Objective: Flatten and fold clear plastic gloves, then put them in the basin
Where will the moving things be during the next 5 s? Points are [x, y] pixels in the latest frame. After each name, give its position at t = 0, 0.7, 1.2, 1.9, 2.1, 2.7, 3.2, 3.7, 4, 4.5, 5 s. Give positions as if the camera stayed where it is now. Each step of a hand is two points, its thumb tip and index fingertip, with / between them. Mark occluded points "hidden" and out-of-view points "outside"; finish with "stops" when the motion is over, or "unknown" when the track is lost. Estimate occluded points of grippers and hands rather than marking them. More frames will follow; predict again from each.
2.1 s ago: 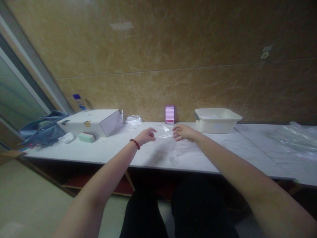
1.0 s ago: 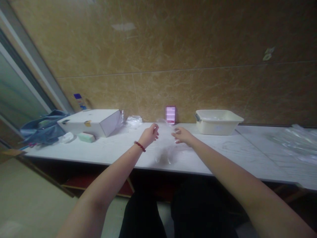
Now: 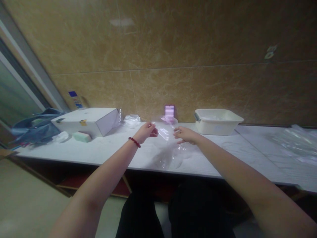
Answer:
clear plastic glove: [167, 140] [167, 118] [167, 126] [169, 142] [170, 143] [165, 142] [164, 142] [164, 142] [164, 143] [165, 144] [167, 145]
left hand: [155, 125]/[155, 127] [158, 112]/[159, 114] [160, 129]/[162, 128] [158, 151]/[160, 148] [157, 156]/[157, 155] [149, 137]/[146, 136] [151, 135]/[151, 136] [154, 139]/[152, 131] [157, 138]/[155, 131] [156, 141]/[156, 140] [156, 143]/[158, 140]
right hand: [174, 134]/[174, 132] [175, 110]/[173, 113] [177, 131]/[174, 130] [176, 153]/[174, 154] [176, 155]/[173, 154] [173, 140]/[171, 140] [159, 141]/[156, 143] [161, 138]/[158, 137] [160, 137]/[157, 131] [167, 139]/[162, 141] [167, 142]/[164, 144]

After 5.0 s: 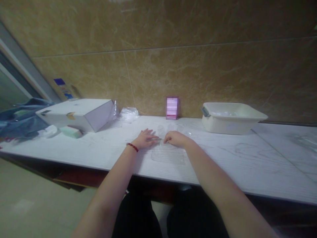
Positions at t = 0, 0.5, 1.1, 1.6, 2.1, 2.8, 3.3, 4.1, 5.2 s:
right hand: [169, 141]/[164, 144] [170, 141]/[166, 141] [171, 137]/[167, 137] [167, 146]/[165, 140] [170, 144]/[167, 139] [171, 143]/[169, 139] [173, 136]/[171, 136] [189, 132]/[192, 132] [188, 134]/[189, 133]

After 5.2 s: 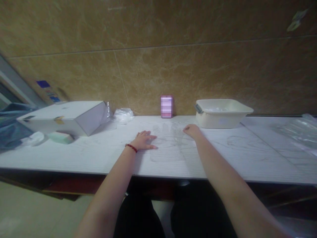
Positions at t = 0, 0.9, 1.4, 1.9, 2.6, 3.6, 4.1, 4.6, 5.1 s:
clear plastic glove: [167, 141] [175, 139] stops
left hand: [155, 148]/[155, 137] [177, 140]/[177, 136] [176, 142]/[176, 136] [173, 133]/[174, 128] [171, 129]/[173, 126] [171, 126]/[171, 125] [169, 130]/[169, 127] [168, 131]/[171, 130] [171, 129]/[172, 125]
right hand: [184, 131]/[185, 130] [180, 137]/[183, 132] [182, 133]/[181, 133] [181, 136]/[180, 134] [182, 136]/[180, 133] [182, 134]/[179, 131] [179, 133]/[177, 131] [181, 134]/[176, 129] [177, 135]/[176, 125]

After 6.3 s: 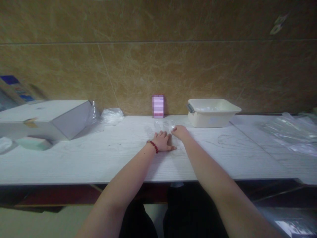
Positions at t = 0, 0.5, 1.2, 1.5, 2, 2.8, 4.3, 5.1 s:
left hand: [176, 149]/[171, 136] [165, 128]/[163, 123] [162, 133]/[163, 131] [163, 134]/[163, 131] [162, 134]/[162, 131] [165, 139]/[166, 136] [160, 139]/[160, 133] [160, 141]/[161, 135]
right hand: [173, 131]/[173, 132] [173, 133]/[172, 132] [173, 133]/[172, 132] [172, 135]/[170, 132] [173, 135]/[169, 132] [173, 137]/[169, 132] stops

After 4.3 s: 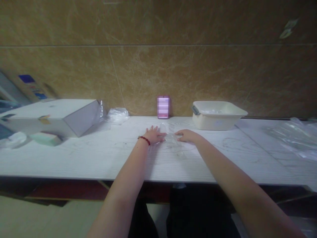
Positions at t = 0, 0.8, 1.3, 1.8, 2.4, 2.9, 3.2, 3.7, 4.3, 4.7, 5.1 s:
left hand: [165, 140]/[165, 133] [165, 142]/[166, 135] [161, 135]/[163, 131] [161, 134]/[162, 129] [163, 128]/[164, 126] [161, 139]/[163, 137] [156, 159]/[165, 143] [159, 152]/[167, 148] [160, 157]/[167, 154] [161, 143]/[164, 145] [160, 138]/[158, 140]
right hand: [178, 141]/[175, 134] [179, 140]/[176, 135] [175, 150]/[172, 148] [183, 164]/[181, 163] [182, 161]/[181, 161] [182, 161]/[178, 161] [183, 155]/[179, 153] [187, 163]/[181, 152] [182, 157]/[173, 153] [179, 145]/[177, 149] [176, 139]/[176, 142]

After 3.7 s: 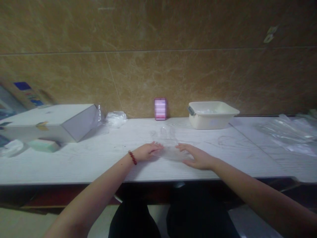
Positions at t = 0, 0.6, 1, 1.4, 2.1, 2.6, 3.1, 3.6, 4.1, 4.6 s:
clear plastic glove: [167, 145] [166, 147] [167, 143] [165, 142] [165, 139] stops
left hand: [158, 153]/[165, 148] [159, 157]/[166, 154] [160, 144]/[162, 145] [158, 139]/[157, 141] [157, 138]/[157, 140] [156, 138]/[154, 132] [154, 140]/[157, 133] [157, 134]/[160, 129] [147, 131]/[148, 127] [153, 131]/[152, 128]
right hand: [185, 161]/[178, 151] [179, 156]/[171, 153] [176, 145]/[174, 149] [173, 139]/[174, 142] [173, 137]/[172, 140] [172, 134]/[173, 133] [173, 131]/[174, 132] [174, 132]/[172, 128] [175, 132]/[174, 130] [172, 135]/[171, 132]

